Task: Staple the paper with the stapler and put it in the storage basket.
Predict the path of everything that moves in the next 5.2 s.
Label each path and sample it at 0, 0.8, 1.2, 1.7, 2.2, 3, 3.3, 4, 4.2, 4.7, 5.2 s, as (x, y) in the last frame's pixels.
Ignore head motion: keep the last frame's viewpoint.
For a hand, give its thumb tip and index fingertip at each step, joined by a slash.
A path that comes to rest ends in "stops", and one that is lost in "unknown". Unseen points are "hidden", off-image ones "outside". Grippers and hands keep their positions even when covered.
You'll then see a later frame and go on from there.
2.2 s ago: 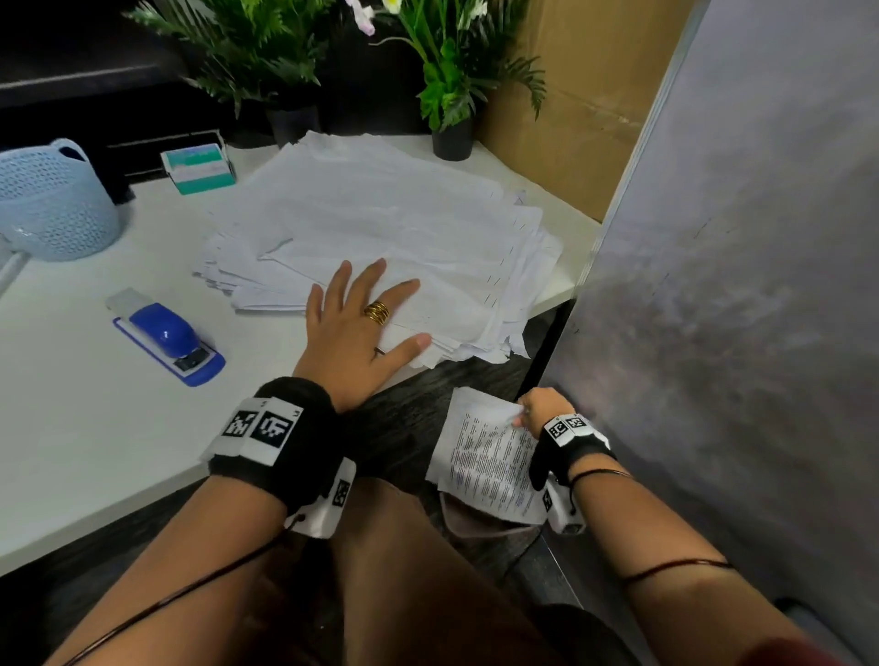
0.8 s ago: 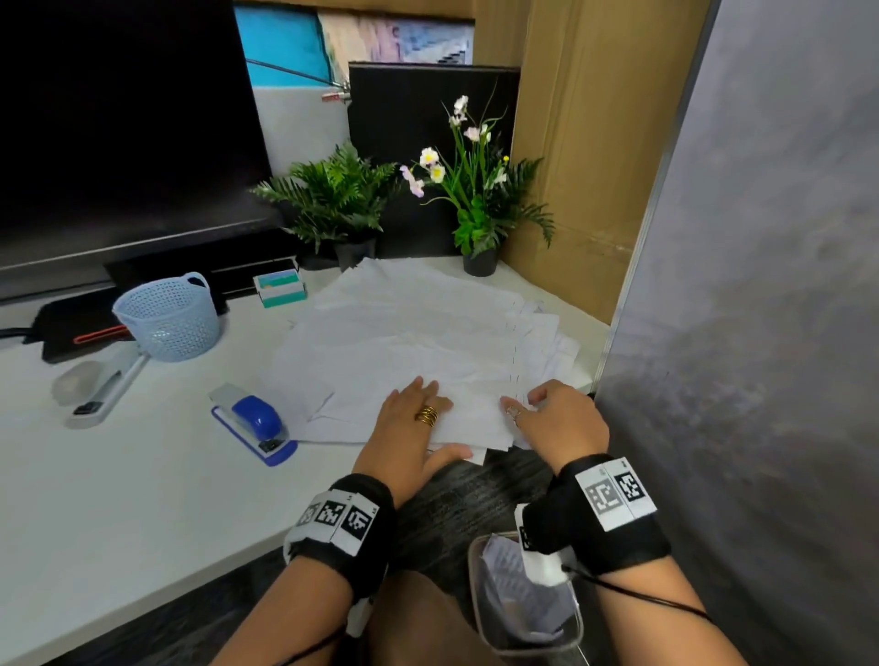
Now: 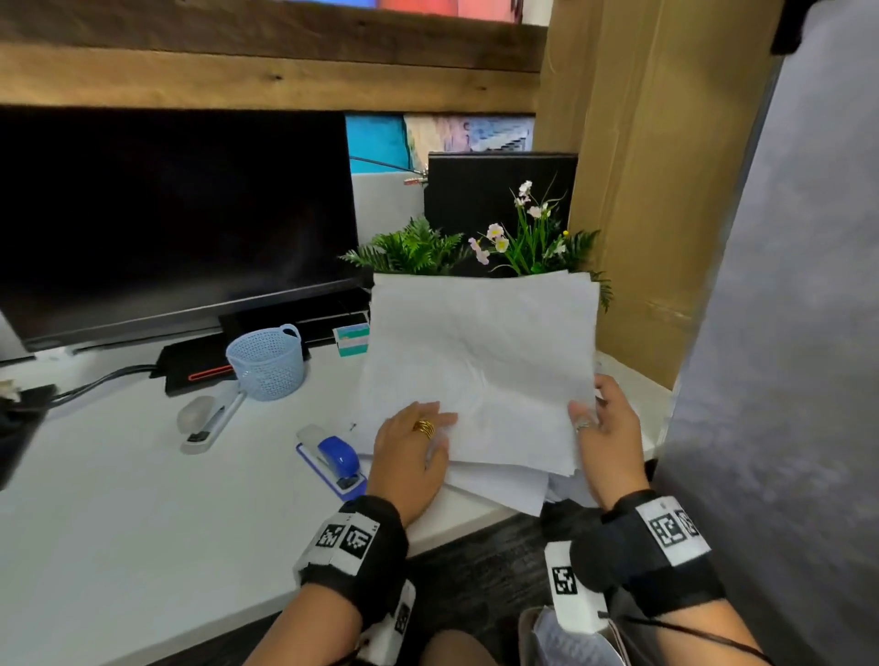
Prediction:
blue and white stapler: (332, 463) (337, 461) (339, 460) (343, 411) (404, 418) (377, 427) (387, 416) (377, 422) (375, 422) (361, 428) (317, 479)
wrinkled blank paper sheets: (478, 371) (278, 548) (237, 618) (241, 592) (262, 548) (293, 606) (296, 613) (305, 627) (307, 637) outside (286, 652)
left hand: (442, 434)/(455, 412) (251, 460)/(231, 439) (209, 503)/(195, 490) (173, 502)/(161, 494) (154, 484)/(144, 477) (304, 459)/(296, 446) (317, 463)/(303, 453) (328, 482)/(311, 481) (317, 484)/(299, 490) (315, 494)/(275, 530) (231, 499)/(220, 507)
right hand: (572, 407)/(568, 377) (375, 497)/(369, 492) (296, 441)/(327, 439) (315, 410)/(348, 397) (360, 428)/(370, 398) (342, 416)/(353, 403) (370, 400)/(378, 390) (346, 388)/(358, 390) (370, 380)/(361, 386) (344, 388)/(342, 398) (277, 452)/(299, 463)

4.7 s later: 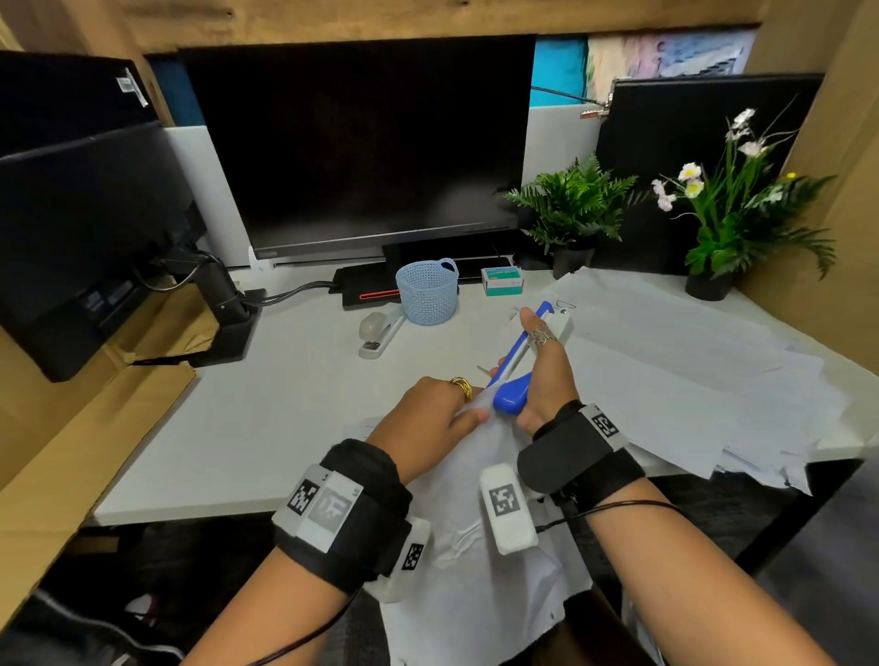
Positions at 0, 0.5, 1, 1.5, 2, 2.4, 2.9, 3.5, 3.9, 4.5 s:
blue and white stapler: (526, 357) (476, 397) (458, 395) (453, 388) stops
wrinkled blank paper sheets: (467, 536) (451, 526) (446, 532) (465, 474) (507, 485) (606, 507) (728, 555) (710, 589) (710, 615) (679, 603)
left hand: (489, 405)/(459, 425) (417, 395)/(403, 400) (406, 396)/(396, 411) (462, 402)/(466, 395) (482, 418)/(495, 418) (536, 454)/(517, 454) (708, 485)/(700, 446) (696, 455)/(694, 416) (696, 454)/(693, 414) (673, 466)/(682, 419)
right hand: (516, 317)/(507, 328) (445, 366)/(458, 380) (441, 369)/(454, 377) (490, 415)/(482, 400) (542, 436)/(534, 434) (650, 450)/(655, 435) (819, 549)/(785, 547) (790, 593)/(785, 592) (767, 632)/(771, 621) (784, 483)/(778, 501)

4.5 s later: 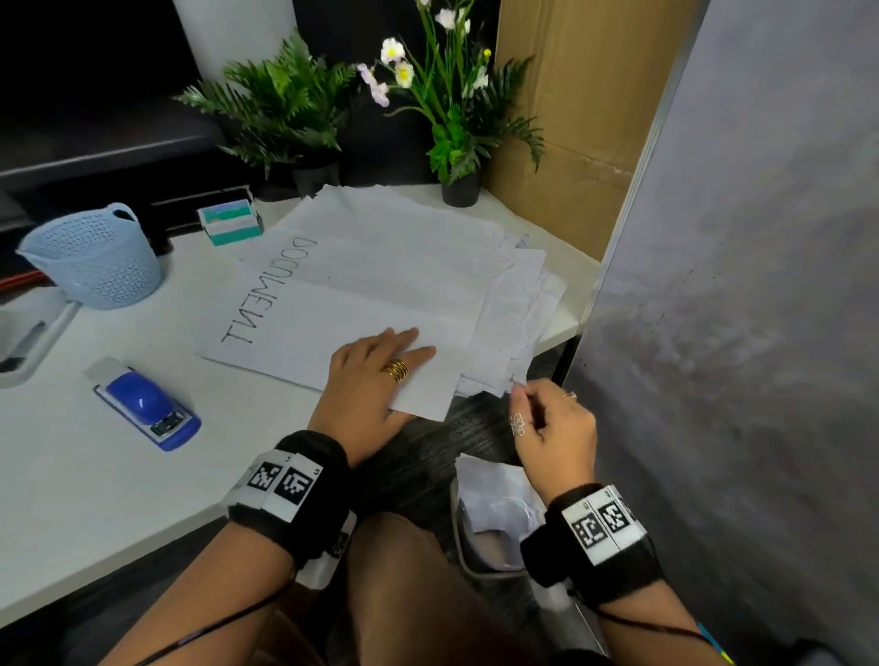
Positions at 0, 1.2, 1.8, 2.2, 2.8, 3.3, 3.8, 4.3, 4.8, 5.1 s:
blue and white stapler: (144, 404) hidden hidden hidden (111, 329) (189, 315) (186, 337) (191, 350) (203, 349) (197, 347)
paper sheets marked DOCUMENT: (343, 319) (298, 407) (178, 525) (111, 521) (51, 576) (126, 564) (120, 590) (130, 617) (126, 629) (130, 623)
left hand: (423, 405)/(430, 350) (146, 293)/(23, 204) (187, 402)/(173, 354) (35, 413)/(25, 388) outside (39, 433)/(28, 469) (75, 436)/(58, 480) (72, 440)/(64, 477) (98, 446)/(77, 486) (114, 455)/(88, 494)
right hand: (515, 389)/(514, 406) (436, 373)/(440, 330) (236, 415)/(201, 373) (132, 341)/(183, 338) (67, 303)/(112, 314) (158, 294)/(175, 276) (119, 290)/(158, 296) (142, 300)/(165, 302) (162, 293)/(166, 298) (97, 298)/(167, 295)

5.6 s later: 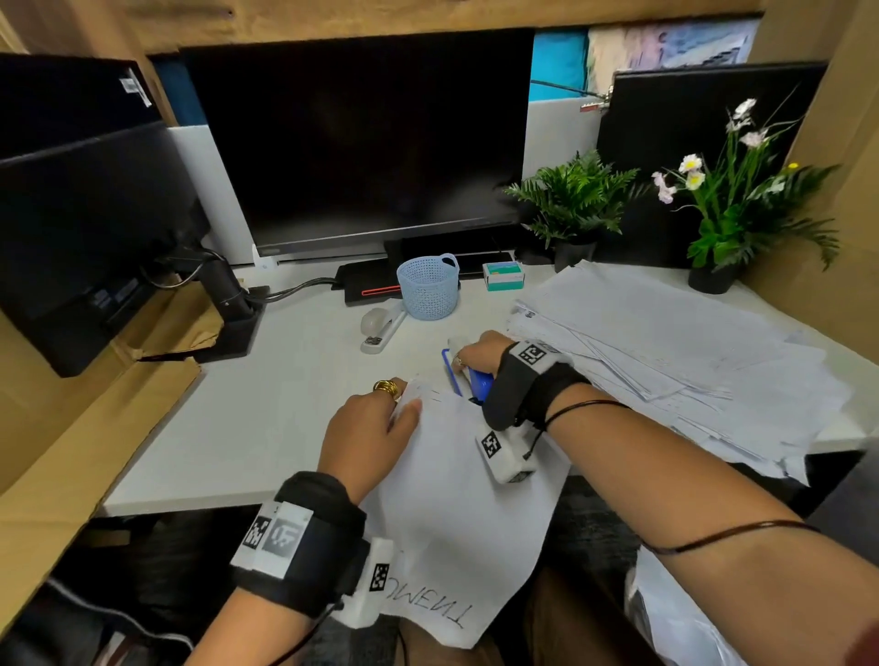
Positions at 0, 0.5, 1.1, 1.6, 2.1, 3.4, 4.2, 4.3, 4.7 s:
paper sheets marked DOCUMENT: (450, 511) (441, 526) (502, 461) (567, 480) (751, 593) (718, 600) stops
thick sheaf of white paper: (673, 334) (673, 334) (673, 334) (673, 334) (673, 334) (673, 334) (673, 334) (673, 334) (664, 317)
left hand: (417, 395)/(395, 430) (417, 397)/(418, 396) (500, 419)/(496, 422) (535, 428)/(557, 426) (696, 456)/(684, 404) (689, 433)/(665, 395) (659, 409)/(658, 395) (659, 410)/(655, 395) (660, 408)/(653, 387)
right hand: (455, 365)/(469, 363) (423, 350)/(430, 342) (552, 397)/(535, 405) (609, 448)/(581, 422) (838, 555)/(780, 532) (776, 475)/(773, 492) (689, 401)/(678, 385) (683, 399)/(675, 383) (721, 366)/(715, 366)

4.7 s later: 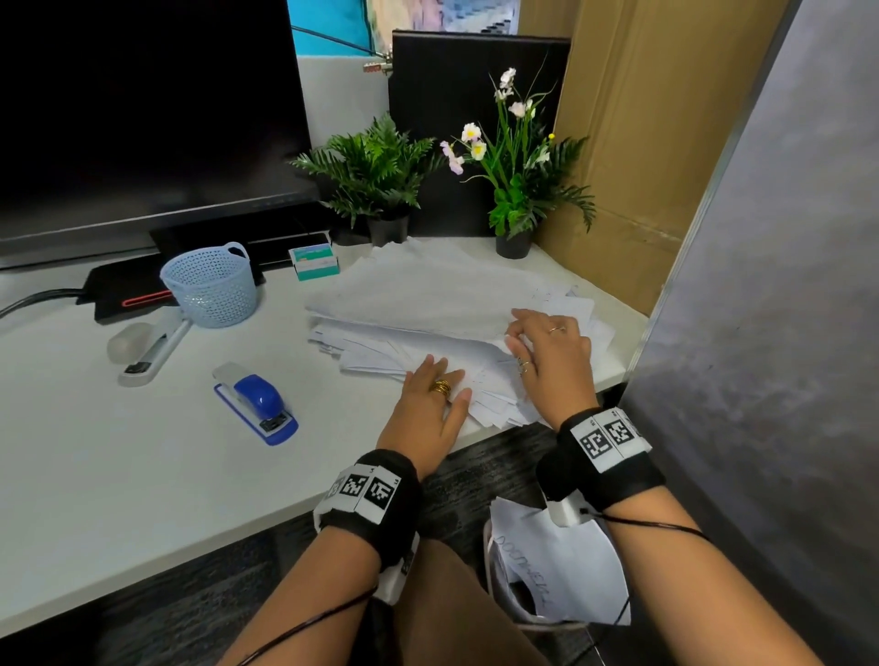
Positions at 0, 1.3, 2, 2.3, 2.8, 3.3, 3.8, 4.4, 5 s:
blue and white stapler: (255, 404) (255, 404) (247, 395) (243, 391) (238, 386) (325, 323) (316, 381) (370, 346) (355, 353)
thick sheaf of white paper: (439, 302) (456, 306) (374, 464) (260, 506) (191, 564) (184, 547) (234, 513) (248, 523) (227, 503)
left hand: (464, 388)/(461, 365) (453, 371)/(456, 307) (333, 360)/(283, 317) (174, 382)/(142, 384) (80, 429)/(57, 449) (4, 421)/outside (115, 402)/outside (219, 394)/(152, 423) (215, 374)/(153, 419)
right hand: (511, 336)/(508, 335) (568, 331)/(568, 293) (421, 392)/(395, 371) (308, 398)/(299, 392) (217, 391)/(267, 373) (291, 346)/(319, 328) (286, 423)/(307, 365) (338, 334)/(358, 324) (335, 301)/(346, 322)

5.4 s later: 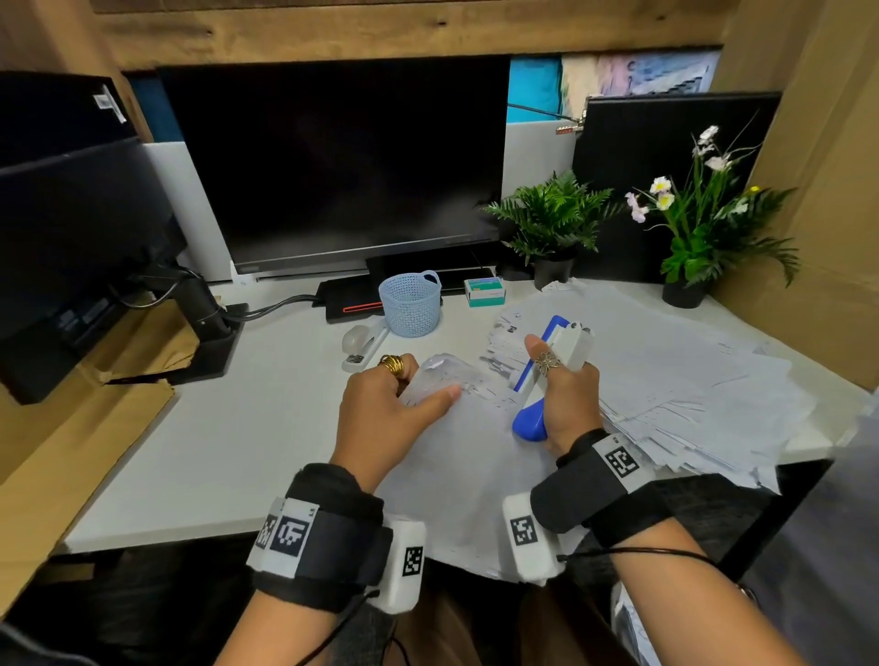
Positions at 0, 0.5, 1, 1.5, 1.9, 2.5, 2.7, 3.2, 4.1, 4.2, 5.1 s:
blue and white stapler: (547, 376) (532, 388) (525, 393) (525, 394) (512, 395) (466, 393) (438, 395) (432, 389) stops
thick sheaf of white paper: (460, 470) (486, 509) (488, 529) (485, 533) (474, 537) (451, 549) (450, 559) (421, 524) (483, 494) (496, 500) (715, 558)
left hand: (457, 382)/(421, 393) (538, 447)/(488, 436) (504, 445)/(491, 418) (513, 452)/(492, 421) (519, 445)/(475, 439) (428, 441)/(406, 443) (421, 446)/(397, 443) (381, 430)/(368, 433) (475, 432)/(471, 433) (478, 434)/(474, 404) (707, 488)/(698, 460)
right hand: (530, 334)/(538, 348) (534, 336)/(510, 356) (525, 338)/(516, 378) (528, 337)/(534, 383) (510, 347)/(505, 378) (442, 374)/(465, 374) (426, 376)/(452, 368) (390, 363)/(412, 368) (530, 433)/(507, 440) (557, 438)/(530, 437) (794, 536)/(764, 530)

